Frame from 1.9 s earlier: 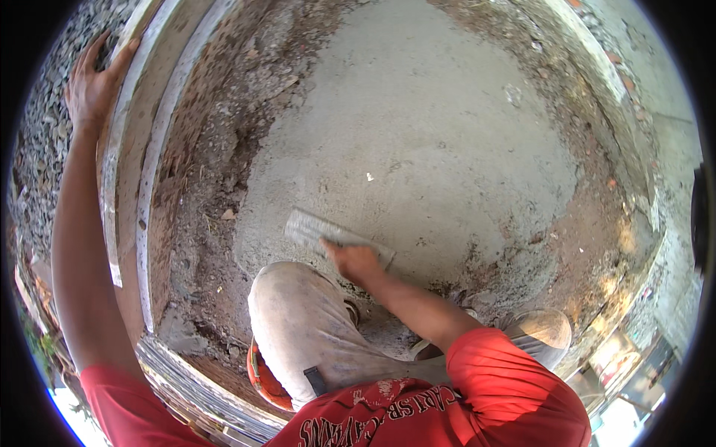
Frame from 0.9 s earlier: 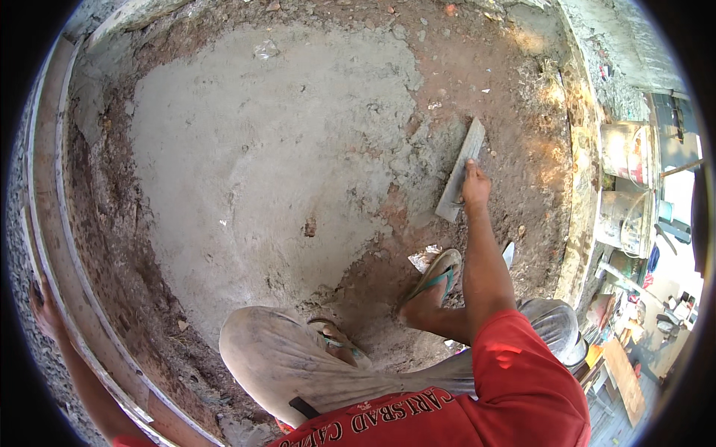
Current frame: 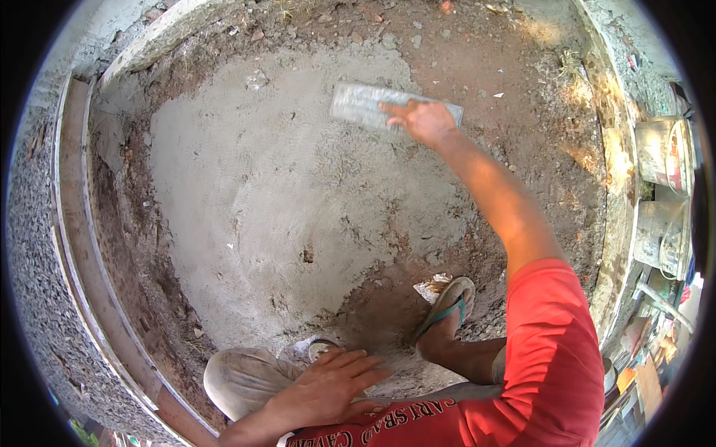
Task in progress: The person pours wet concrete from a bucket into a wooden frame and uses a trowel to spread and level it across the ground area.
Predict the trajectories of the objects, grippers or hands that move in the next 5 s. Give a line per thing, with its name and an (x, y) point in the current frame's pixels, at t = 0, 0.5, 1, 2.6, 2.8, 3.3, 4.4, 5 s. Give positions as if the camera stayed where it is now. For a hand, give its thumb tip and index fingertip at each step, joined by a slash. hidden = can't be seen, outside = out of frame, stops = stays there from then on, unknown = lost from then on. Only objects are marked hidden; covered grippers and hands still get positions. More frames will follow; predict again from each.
rectangular metal finishing trowel: (392, 110) (412, 126) (424, 120) (385, 265) (388, 278) (370, 123) (299, 297) (366, 261)
left hand: (382, 404)/(390, 362) (376, 369)/(379, 333) (382, 366)/(385, 334) (395, 375)/(397, 357) (393, 373)/(395, 359) (392, 392)/(390, 370) outside outside/(369, 446)
right hand: (397, 120)/(389, 102) (414, 118)/(413, 113) (429, 115)/(435, 82) (383, 269)/(378, 253) (390, 291)/(380, 270) (364, 127)/(362, 104) (309, 302)/(299, 306) (381, 268)/(358, 269)

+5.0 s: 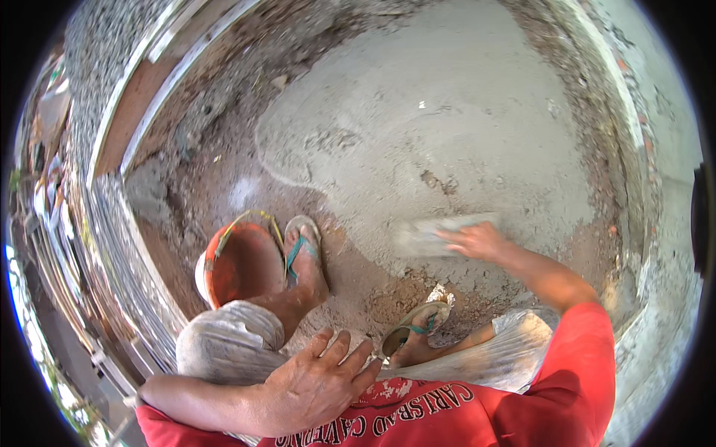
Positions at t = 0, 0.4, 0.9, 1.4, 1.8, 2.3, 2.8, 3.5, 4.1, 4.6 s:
rectangular metal finishing trowel: (447, 235) (380, 152) (552, 226) (486, 152) (412, 237) (534, 174) (328, 205) (572, 211) (521, 254) (476, 274)
small dark stone: hidden hidden hidden hidden hidden hidden hidden (471, 109) (455, 101) (467, 109)
left hand: (358, 392)/(375, 363) (383, 376)/(404, 338) (437, 197)/(432, 182) (428, 241)/(433, 233) (366, 362)/(375, 354) (350, 369)/(346, 363) (354, 365)/(352, 352) (332, 332)/(360, 309) (476, 119)/(467, 112) (491, 134)/(490, 126)
right hand: (448, 249)/(435, 230) (378, 165)/(370, 146) (553, 226)/(563, 217) (485, 149)/(494, 143) (408, 248)/(403, 229) (523, 160)/(536, 163) (324, 206)/(315, 188) (570, 200)/(576, 202) (516, 264)/(526, 254) (470, 291)/(480, 275)

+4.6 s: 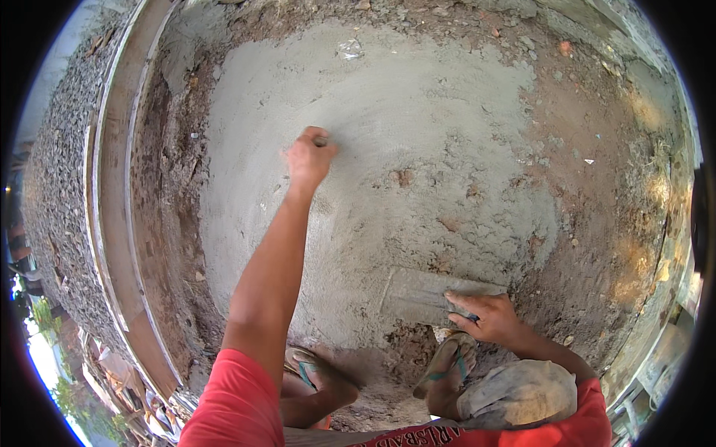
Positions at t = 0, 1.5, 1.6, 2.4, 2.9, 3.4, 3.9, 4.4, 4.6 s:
rectangular metal finishing trowel: (443, 298) (272, 268) (310, 296) (317, 180) (393, 298) (629, 261) hidden hidden outside
empty orange bucket with yellow handle: (271, 403) (271, 403) (271, 403) (271, 403) (271, 403) (270, 419) outside outside (165, 430)
left hand: (334, 149)/(329, 143) outside/(272, 446) outside outside (231, 437)/(234, 433) (249, 435)/(247, 433) outside outside outside
right hand: (451, 320)/(448, 296) (276, 276)/(273, 266) (317, 308)/(310, 300) (302, 175)/(310, 162) (404, 309)/(397, 304) (633, 272)/(632, 215) unknown

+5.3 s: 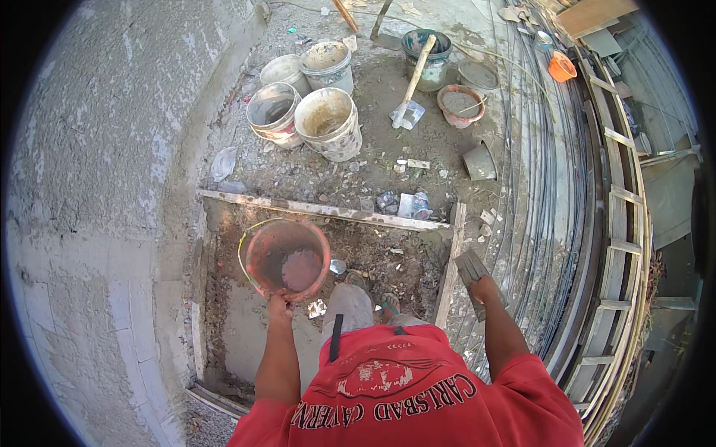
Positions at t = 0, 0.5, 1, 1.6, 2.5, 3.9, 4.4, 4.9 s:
rectangular metal finishing trowel: (479, 283) (474, 358) (478, 334) (551, 274) (542, 160) (353, 256) (321, 211) (377, 144)
empty orange bucket with yellow handle: (286, 260) (373, 169) stops
orange bucket of wet concrete: (460, 105) (460, 105) (460, 105) (457, 109) (384, 241) (338, 336) stops
pointed trowel with wooden handle: (338, 267) (338, 267) (338, 267) (338, 267) (338, 267) (345, 261) (312, 220) (373, 161)
left hand: (282, 293)/(281, 290) (343, 166)/(338, 166) (431, 169)/(427, 172) (484, 106)/(471, 109) (412, 217)/(412, 237) (382, 370)/(388, 368) (394, 346)/(399, 345) (389, 363)/(395, 366)
right hand: (470, 284)/(480, 282) (470, 356)/(477, 364) (472, 326)/(474, 339) (550, 271)/(555, 280) (537, 165)/(544, 163) (358, 272)/(359, 262) (332, 228)/(333, 219) (379, 160)/(384, 147)

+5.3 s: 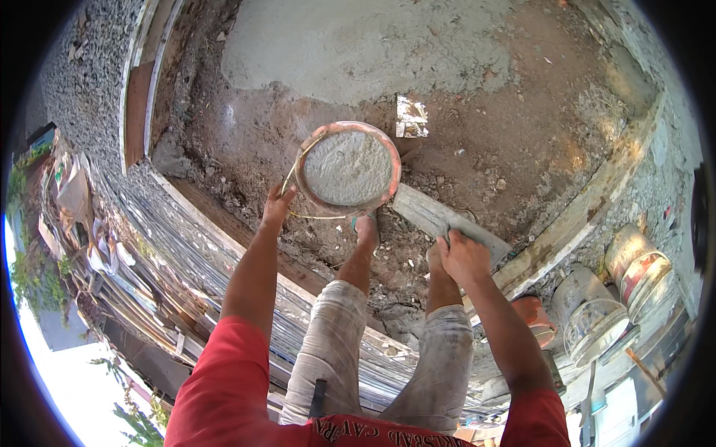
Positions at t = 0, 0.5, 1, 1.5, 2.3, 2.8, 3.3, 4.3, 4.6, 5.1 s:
rectangular metal finishing trowel: (450, 226) (402, 176) (409, 159) (557, 59) (415, 102) (417, 153) (417, 159) (437, 98) (407, 114) (416, 163)
orange bucket of wet concrete: (348, 168) (349, 164) (365, 153) (372, 147) (356, 149) (354, 152) (368, 141) (361, 141) (356, 149) (356, 147)
left hand: (290, 191)/(281, 190) (307, 183)/(306, 182) (304, 179)/(309, 186) (303, 168)/(303, 177) (313, 133)/(310, 131) (310, 134)/(304, 134) (311, 127)/(313, 126) (323, 115)/(319, 110) (324, 120)/(319, 116) (318, 114)/(312, 112)
right hand: (442, 239)/(454, 240) (374, 185)/(387, 186) (389, 177)/(402, 180) (548, 71)/(555, 77) (412, 121)/(426, 114) (393, 164)/(410, 161) (392, 164)/(403, 162) (441, 113)/(455, 111) (399, 132)/(415, 128) (392, 169)/(410, 168)

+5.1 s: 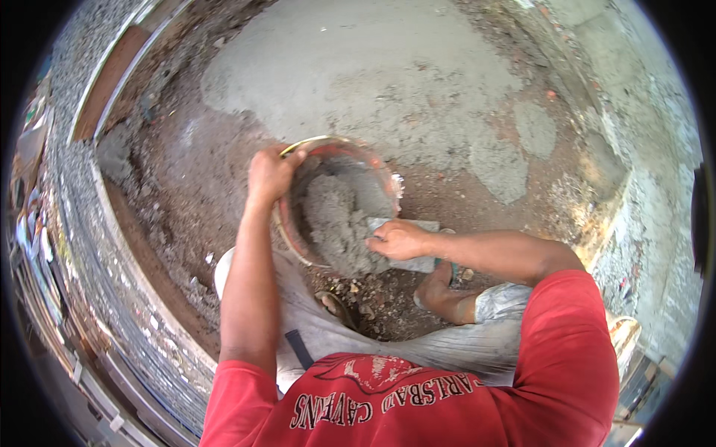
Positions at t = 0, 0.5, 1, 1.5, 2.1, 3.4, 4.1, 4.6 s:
rectangular metal finishing trowel: (397, 242) (486, 213) (492, 226) (540, 137) (534, 154) (526, 132) (513, 167) (511, 135)
orange bucket of wet concrete: (338, 205) (326, 206) (313, 207) (318, 207) (320, 211) (362, 189) (341, 206) (346, 204)
left hand: (304, 154)/(296, 151) (279, 161)/(279, 161) (267, 161)/(265, 166) (272, 157)/(269, 161) (274, 163)/(268, 168) (333, 130)/(323, 134) (299, 162)/(291, 163) (300, 161)/(291, 164)
right hand: (369, 243)/(387, 247) (477, 233)/(487, 232) (494, 235)/(503, 237) (535, 140)/(543, 145) (532, 156)/(539, 163) (532, 126)/(531, 135) (518, 165)/(523, 170) (513, 136)/(518, 140)

